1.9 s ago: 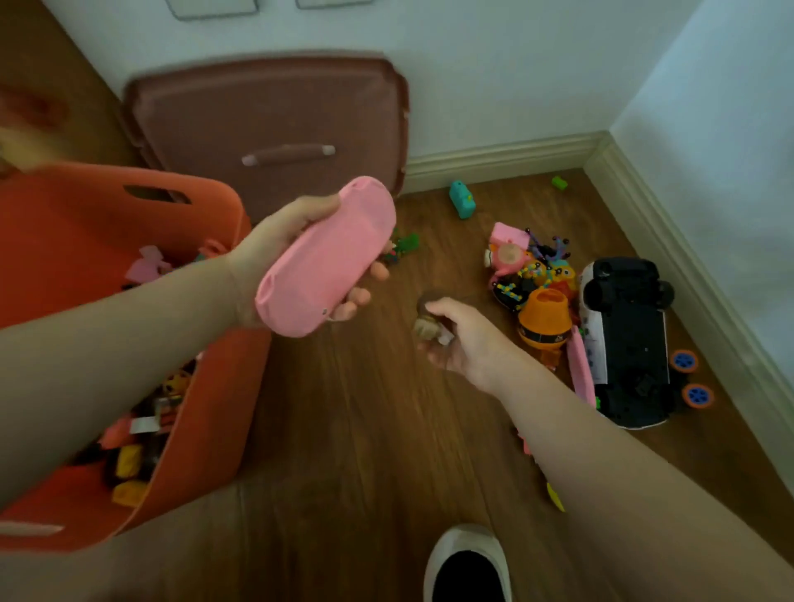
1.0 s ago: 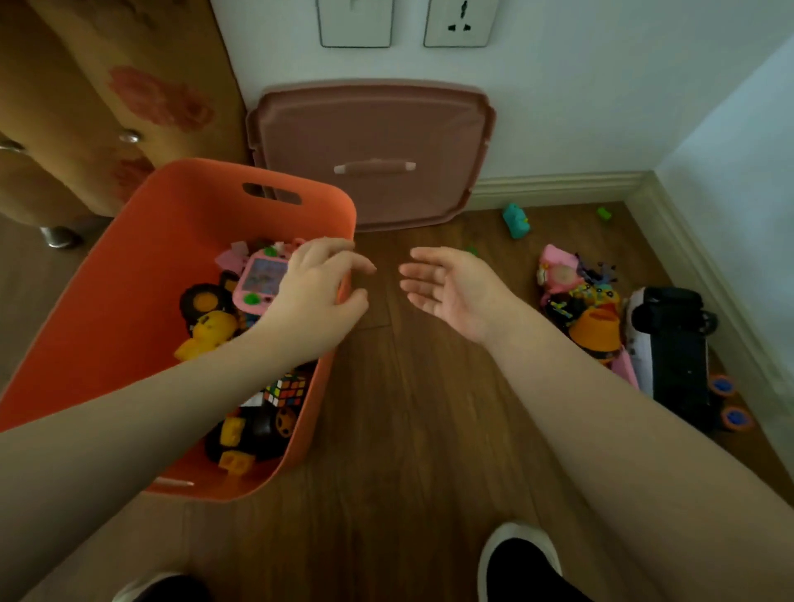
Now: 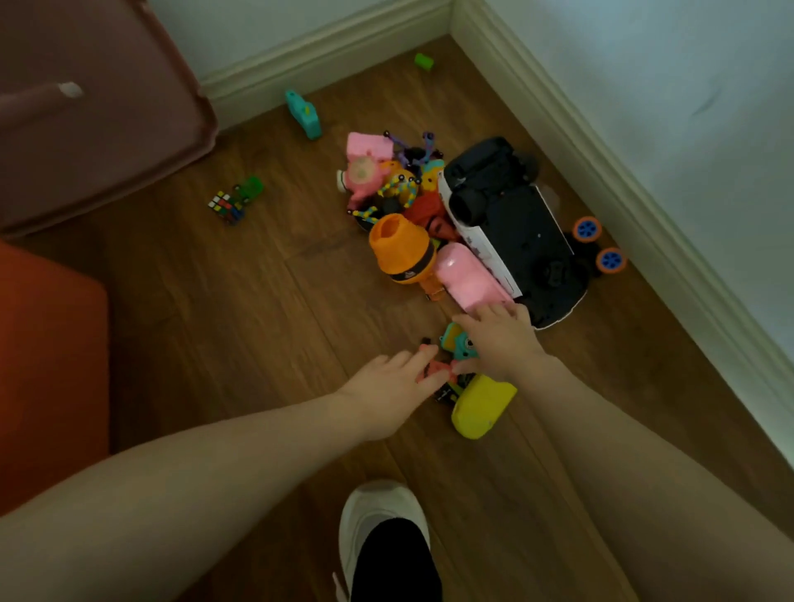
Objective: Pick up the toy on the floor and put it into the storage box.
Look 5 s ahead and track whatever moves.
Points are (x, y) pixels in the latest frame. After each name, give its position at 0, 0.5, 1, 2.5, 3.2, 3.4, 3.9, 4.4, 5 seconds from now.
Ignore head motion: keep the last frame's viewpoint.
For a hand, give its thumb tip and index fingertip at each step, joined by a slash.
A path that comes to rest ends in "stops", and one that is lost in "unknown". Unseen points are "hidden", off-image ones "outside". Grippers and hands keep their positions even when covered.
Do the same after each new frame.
coral toy airplane: (438, 370) (409, 368) (206, 301) outside stops
teal and yellow toy: (459, 341) (470, 314) (295, 263) outside outside outside outside outside hidden
mini puzzle cube with green toy: (233, 201) (233, 201) (233, 201) (233, 201) (246, 215) (250, 220) (262, 234) outside outside
round pink toy with yellow base: (362, 175) (362, 175) (362, 175) (362, 175) (359, 222) (365, 231) (345, 206) outside outside
left hand: (398, 396)/(448, 360) (384, 385)/(406, 373) (210, 313)/(203, 285) (242, 219)/(235, 168) (243, 210)/(255, 177) (244, 222)/(255, 191) (264, 198)/(266, 182) outside outside
right hand: (449, 366)/(450, 307) (454, 325)/(469, 303) (269, 231)/(265, 246) (361, 188)/(374, 164) (342, 224)/(343, 195) (344, 239)/(351, 210) (297, 189)/(326, 185) outside (59, 246)/(32, 242)

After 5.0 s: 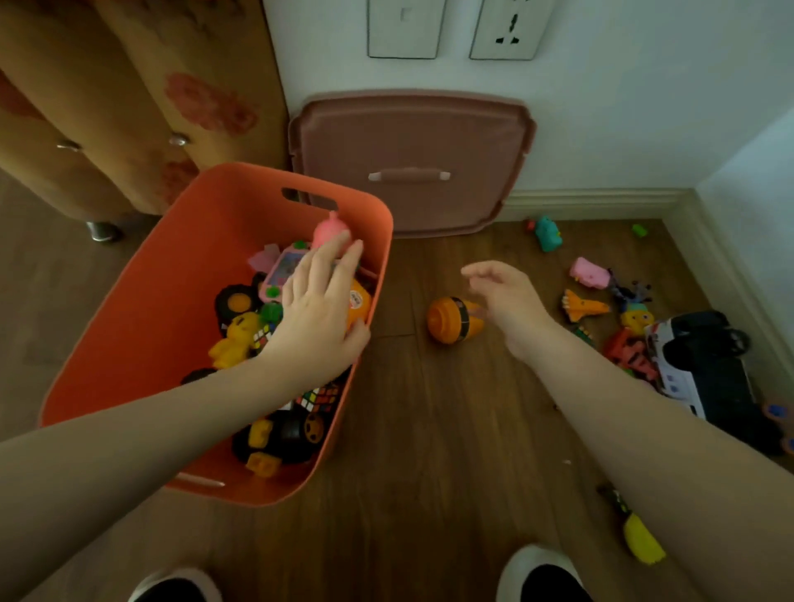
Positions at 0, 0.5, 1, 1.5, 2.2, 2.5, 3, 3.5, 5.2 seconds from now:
orange mixer drum with black stripe: (454, 320) (454, 320) (459, 348) (459, 351) (256, 257) (255, 235) (255, 235) hidden hidden
black oval toy vehicle: (614, 324) (614, 324) (555, 351) (552, 330) (307, 279) (313, 268) (313, 268) hidden hidden
large white toy police car: (707, 372) (707, 372) (707, 372) (707, 372) (707, 372) (707, 372) (707, 372) (695, 381) (288, 278)
black figure with yellow and blue striped limbs: (573, 405) (573, 405) (573, 405) (573, 405) (573, 405) (573, 405) (573, 405) (573, 405) (226, 288)
left hand: (359, 316)/(357, 238) (493, 344)/(506, 309) (486, 367)/(486, 303) (506, 338)/(463, 310) (263, 272)/(222, 214) (310, 329)/(309, 283) (508, 368)/(520, 345) (551, 406)/(603, 403) (215, 277)/(221, 285)
right hand: (474, 278)/(459, 269) (591, 362)/(593, 341) (529, 369)/(549, 331) (531, 336)/(546, 336) (288, 267)/(337, 223) (341, 323)/(333, 282) (570, 353)/(594, 316) (699, 412)/(749, 390) (312, 267)/(298, 274)

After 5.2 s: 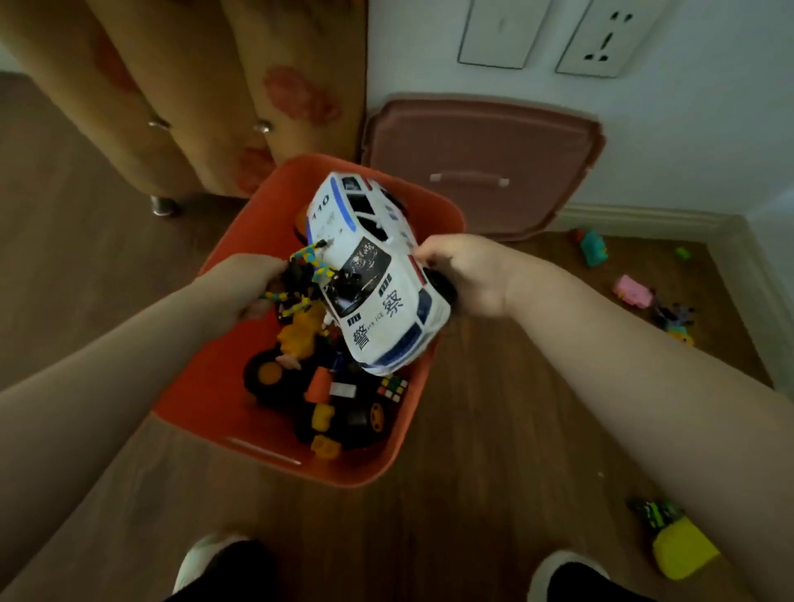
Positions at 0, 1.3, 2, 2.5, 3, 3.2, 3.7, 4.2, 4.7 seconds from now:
large white toy police car: (372, 273) (322, 304) (303, 298) stops
small translucent pink car: (569, 354) (569, 354) (569, 354) (569, 354) hidden hidden hidden (593, 348) hidden
small translucent orange car: (651, 415) (651, 415) (651, 415) (651, 415) (651, 415) (651, 415) (639, 423) (628, 346) (431, 228)
red toy airplane: (664, 373) (664, 373) (664, 373) (664, 373) (636, 368) (650, 368) (681, 402) (648, 373) (464, 244)
left hand: (294, 264)/(294, 271) (296, 260)/(284, 211) (541, 332)/(549, 324) (570, 362)/(589, 334) (583, 375)/(587, 365) (625, 408)/(624, 392) (627, 426)/(628, 404) (629, 368)/(629, 365) (442, 246)/(420, 224)
right hand: (401, 265)/(383, 270) (311, 325)/(327, 240) (592, 335)/(602, 305) (649, 385)/(656, 351) (626, 374)/(630, 357) (645, 369)/(647, 356) (669, 398)/(667, 389) (634, 336)/(629, 342) (481, 192)/(441, 220)

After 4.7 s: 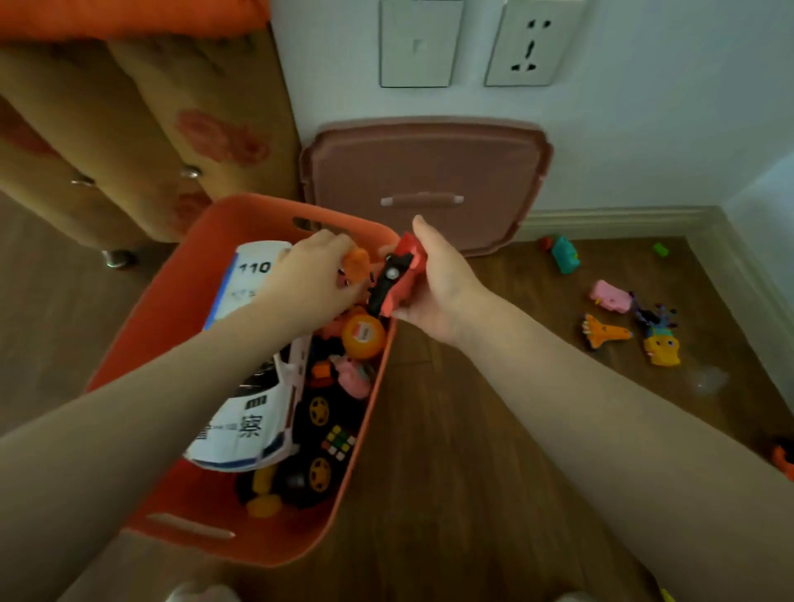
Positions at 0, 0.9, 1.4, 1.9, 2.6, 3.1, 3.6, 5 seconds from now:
red toy airplane: (397, 276) (375, 305) stops
green and black toy motorcycle: hidden hidden (638, 531) (661, 516) (656, 561) (622, 491) (429, 293) hidden
left hand: (374, 281)/(354, 258) (575, 470)/(589, 445) (584, 494)/(633, 471) (603, 475)/(613, 471) (596, 488)/(595, 484) (591, 449)/(598, 457) (383, 249)/(379, 281) (655, 426)/(660, 394)
right hand: (408, 221)/(372, 252) (638, 508)/(633, 496) (633, 531)/(654, 505) (663, 504)/(679, 498) (638, 548)/(647, 549) (615, 455)/(610, 456) (438, 255)/(421, 268) outside

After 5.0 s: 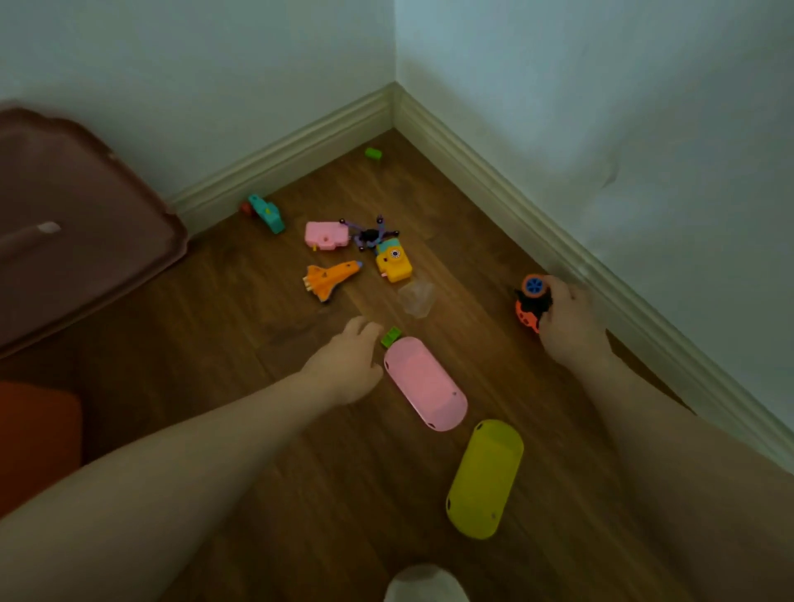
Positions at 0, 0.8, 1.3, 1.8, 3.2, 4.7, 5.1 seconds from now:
clear plastic capsule shell: (418, 298) (375, 343) (88, 402) hidden hidden outside hidden
orange monster truck with blue hubs: (535, 303) (458, 301) (208, 303) outside outside stops
small green building brick: (391, 336) (391, 336) (391, 336) (391, 336) (391, 336) outside outside
pink handheld water game: (426, 384) (426, 384) hidden hidden (420, 407) outside outside
left hand: (374, 362)/(381, 321) (366, 336)/(370, 317) (73, 393)/(109, 371) outside (301, 431)/(330, 395) outside outside
right hand: (541, 315)/(545, 277) (457, 294)/(476, 263) (187, 305)/(200, 298) outside (421, 426)/(431, 379) outside outside

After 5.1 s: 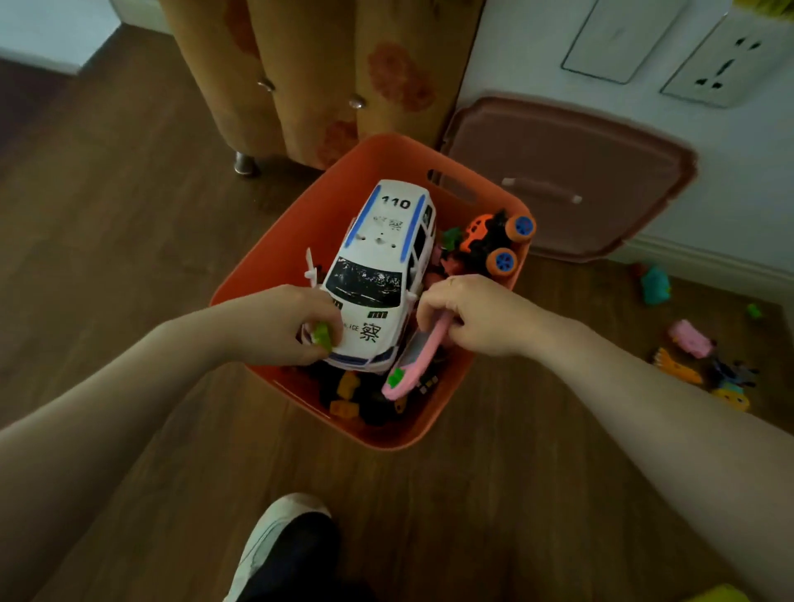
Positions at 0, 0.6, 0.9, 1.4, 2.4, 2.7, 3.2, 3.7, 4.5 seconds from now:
pink handheld water game: (418, 354) (407, 386) (402, 396) stops
yellow handheld water game: outside outside outside outside (778, 487) (775, 479) (737, 443) (588, 241) (462, 271)
orange toy space shuttle: (677, 367) (677, 367) (677, 367) (677, 367) (686, 368) (666, 376) (693, 392) (511, 229) hidden
left hand: (329, 352)/(346, 343) (351, 303)/(368, 304) (547, 382)/(555, 385) (696, 499)/(698, 503) (691, 400)/(714, 379) (664, 393)/(683, 373) (725, 390)/(715, 397) (549, 244)/(534, 215) (459, 255)/(476, 196)
right hand: (455, 325)/(420, 332) (423, 344)/(411, 318) (587, 333)/(571, 314) outside/(727, 549) (754, 490)/(737, 502) (756, 478)/(737, 479) (728, 443)/(724, 446) (585, 257)/(588, 249) (462, 304)/(470, 256)

